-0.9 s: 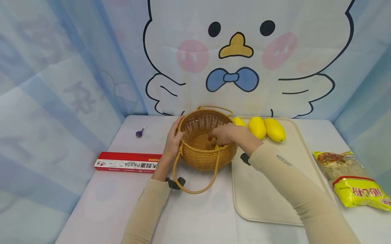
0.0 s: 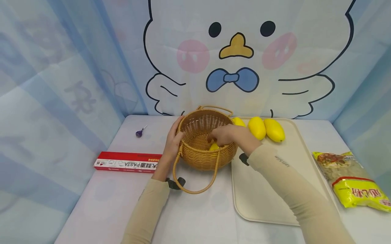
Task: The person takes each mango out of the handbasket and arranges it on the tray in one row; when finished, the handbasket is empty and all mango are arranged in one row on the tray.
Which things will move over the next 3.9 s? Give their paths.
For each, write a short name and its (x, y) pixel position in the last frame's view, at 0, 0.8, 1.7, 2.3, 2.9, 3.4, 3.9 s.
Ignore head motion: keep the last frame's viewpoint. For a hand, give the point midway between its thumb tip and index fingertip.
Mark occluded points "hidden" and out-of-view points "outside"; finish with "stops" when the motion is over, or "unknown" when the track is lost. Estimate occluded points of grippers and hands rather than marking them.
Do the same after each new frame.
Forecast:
yellow mango: (214, 146) (208, 144) (207, 129) (221, 113) (245, 108) (263, 107) (278, 110)
right hand: (213, 143) (209, 142) (209, 129) (223, 114) (247, 108) (264, 107) (281, 110)

